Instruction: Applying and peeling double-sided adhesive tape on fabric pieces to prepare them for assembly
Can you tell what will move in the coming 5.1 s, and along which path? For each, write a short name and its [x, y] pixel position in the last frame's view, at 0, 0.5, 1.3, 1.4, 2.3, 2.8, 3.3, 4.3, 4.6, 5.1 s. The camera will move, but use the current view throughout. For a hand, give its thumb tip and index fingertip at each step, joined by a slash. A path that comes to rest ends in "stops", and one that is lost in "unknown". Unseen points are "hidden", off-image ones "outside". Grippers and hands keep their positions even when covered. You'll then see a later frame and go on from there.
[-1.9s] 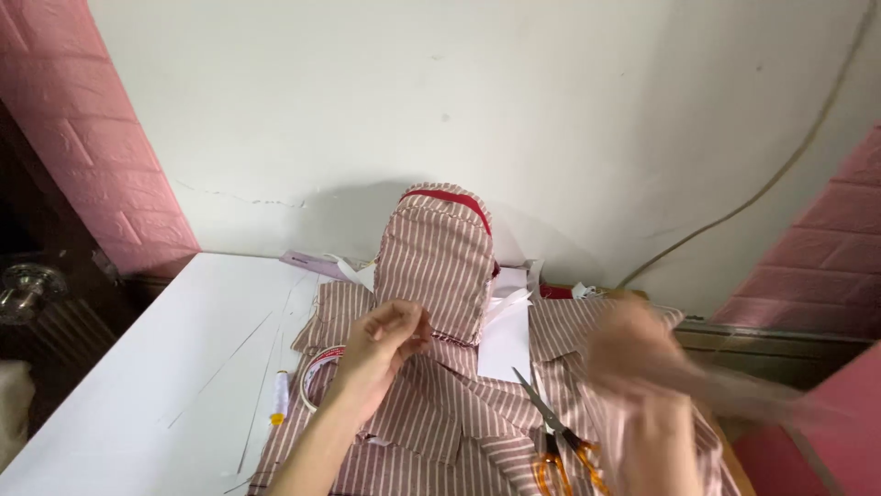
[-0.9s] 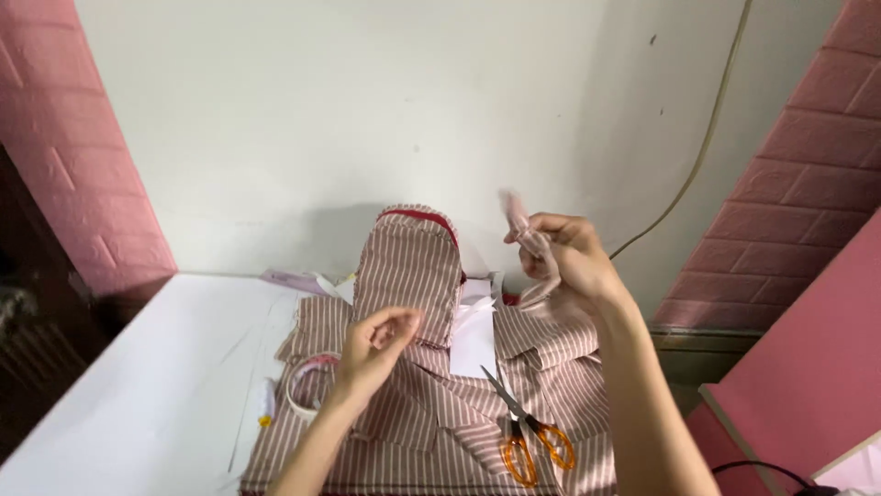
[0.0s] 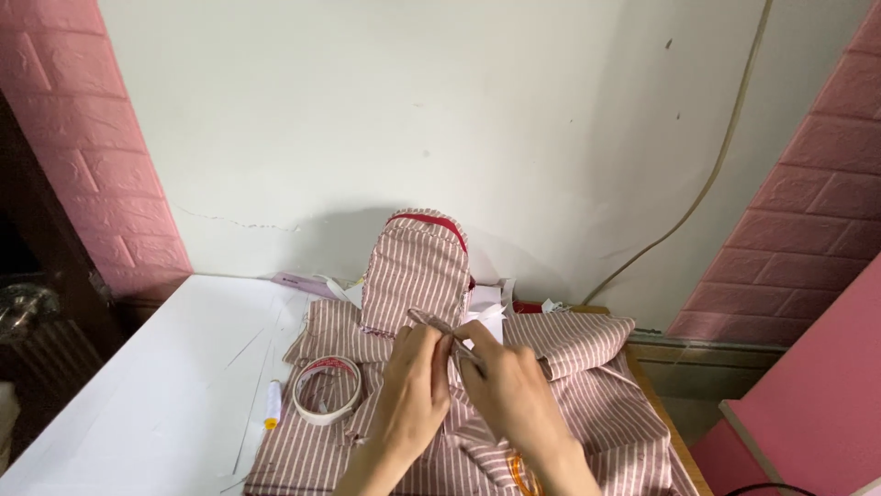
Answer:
narrow pink striped fabric strip: [465, 350] [665, 420] [670, 296] [542, 285] [456, 352] [459, 370] [454, 370] [438, 373] [438, 376] [440, 365]
left hand: [440, 352]/[448, 340] [436, 360]/[444, 375] [435, 308]/[444, 315] [445, 302]/[449, 301] [451, 325]/[447, 326] [453, 333]/[448, 331] [443, 323]/[453, 326] [445, 335]/[440, 331] [446, 331]/[442, 341] [430, 327]/[437, 341]
right hand: [468, 358]/[459, 340] [631, 368]/[605, 343] [617, 301]/[596, 289] [554, 288]/[548, 277] [476, 351]/[462, 339] [452, 348]/[450, 345] [446, 351]/[443, 356] [440, 363]/[434, 363] [437, 365]/[433, 365] [453, 353]/[452, 330]

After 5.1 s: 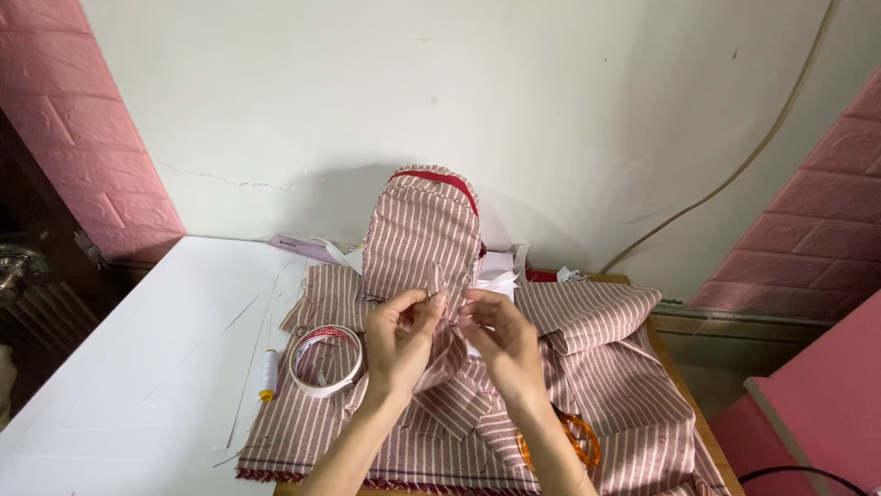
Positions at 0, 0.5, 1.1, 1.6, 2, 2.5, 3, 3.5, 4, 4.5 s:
narrow pink striped fabric strip: [447, 338] [461, 346] [464, 353] [465, 353] [457, 354] [461, 355] [458, 365] [462, 366] [466, 355] [476, 337]
left hand: [438, 297]/[445, 312] [457, 324]/[459, 307] [462, 324]/[464, 323] [468, 326]/[470, 337] [453, 307]/[466, 340] [458, 309]/[453, 301] [465, 311]/[465, 300] [469, 315]/[472, 299] [465, 313]/[468, 307] [454, 300]/[452, 294]
right hand: [462, 325]/[461, 301] [471, 311]/[463, 303] [475, 312]/[464, 306] [481, 310]/[472, 291] [468, 325]/[470, 290] [460, 328]/[463, 302] [467, 319]/[464, 342] [470, 324]/[457, 342] [465, 329]/[463, 349] [467, 321]/[466, 314]

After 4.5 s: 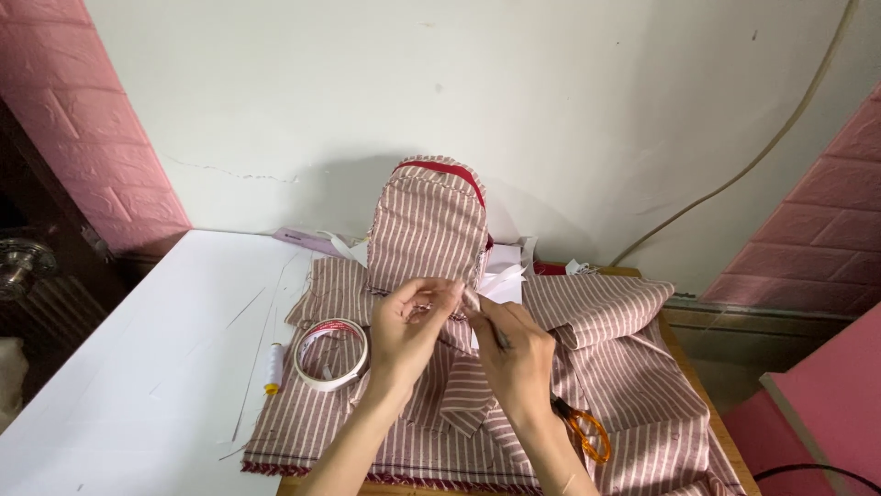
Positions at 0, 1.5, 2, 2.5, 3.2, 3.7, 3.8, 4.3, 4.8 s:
narrow pink striped fabric strip: [482, 331] [495, 317] [469, 355] [476, 389] [474, 343] [475, 345] [473, 347] [471, 356] [469, 361]
left hand: [459, 293]/[457, 287] [466, 285]/[470, 288] [451, 306]/[452, 303] [493, 316]/[489, 319] [444, 302]/[450, 291] [463, 317]/[466, 305] [469, 319]/[465, 306] [459, 319]/[459, 310] [447, 311]/[444, 300]
right hand: [472, 314]/[472, 307] [487, 310]/[492, 285] [466, 336]/[478, 301] unknown

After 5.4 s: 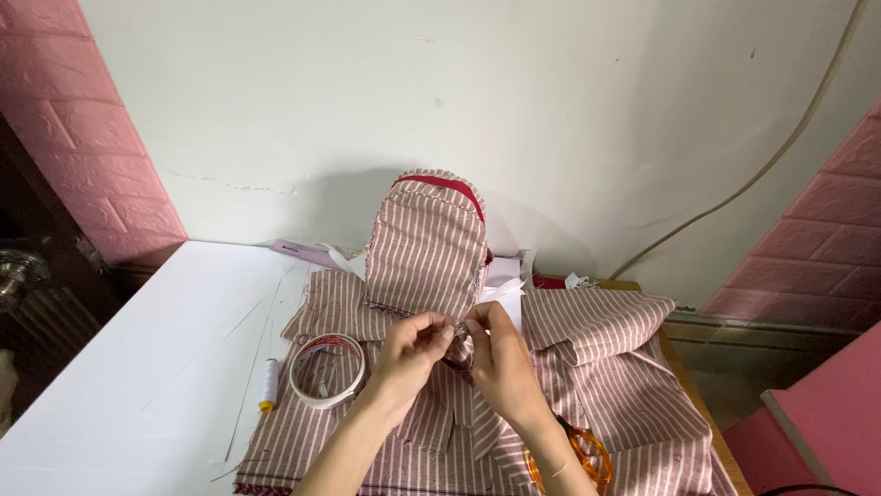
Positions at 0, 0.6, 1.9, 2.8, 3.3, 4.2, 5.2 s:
left hand: [452, 339]/[459, 336] [449, 329]/[453, 323] [448, 326]/[450, 329] [437, 341]/[448, 323] [459, 335]/[454, 322] [450, 331]/[450, 310] [452, 332]/[454, 312]
right hand: [471, 327]/[469, 332] [464, 330]/[464, 323] [455, 339]/[456, 323] [466, 344]/[463, 331] [480, 326]/[485, 318] [471, 330]/[466, 318] [488, 325]/[492, 323]

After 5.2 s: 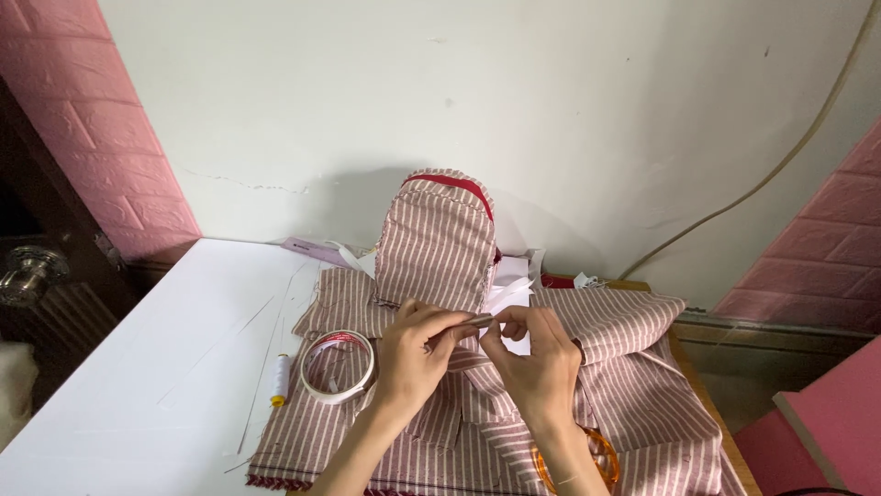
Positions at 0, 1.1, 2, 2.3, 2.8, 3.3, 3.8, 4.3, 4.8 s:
narrow pink striped fabric strip: [471, 358] [453, 346] [446, 334] [441, 329] [462, 343] [437, 334] [449, 343] [445, 346] [450, 361]
left hand: [459, 330]/[461, 311] [451, 319]/[443, 317] [438, 315]/[430, 300] [432, 310]/[431, 300] [458, 326]/[455, 320] [438, 308]/[434, 311] [446, 318]/[445, 313] [450, 313]/[453, 327] [457, 321]/[457, 323]
right hand: [495, 324]/[499, 322] [450, 340]/[447, 334] [440, 348]/[440, 347] [437, 347]/[439, 349] [442, 349]/[438, 339] [432, 359]/[427, 358] [447, 353]/[445, 348] [432, 371]/[432, 370] [464, 326]/[470, 305]

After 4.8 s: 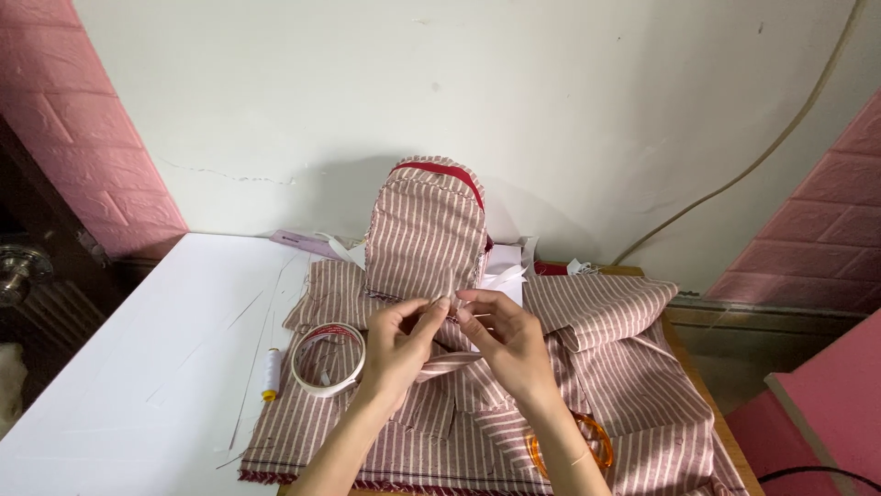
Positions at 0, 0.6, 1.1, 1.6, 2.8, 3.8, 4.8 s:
narrow pink striped fabric strip: [443, 351] [454, 365] [456, 351] [459, 353] [464, 352] [464, 351] [473, 351]
left hand: [449, 311]/[450, 313] [464, 330]/[471, 331] [458, 318]/[455, 309] [449, 315]/[448, 308] [455, 321]/[450, 316] [454, 325]/[446, 314] [453, 329]/[449, 314]
right hand: [456, 316]/[462, 294] [467, 318]/[469, 311] [474, 319]/[479, 291] [460, 322]/[464, 301] [475, 316]/[468, 320] [476, 315]/[461, 288] [487, 325]/[472, 311]

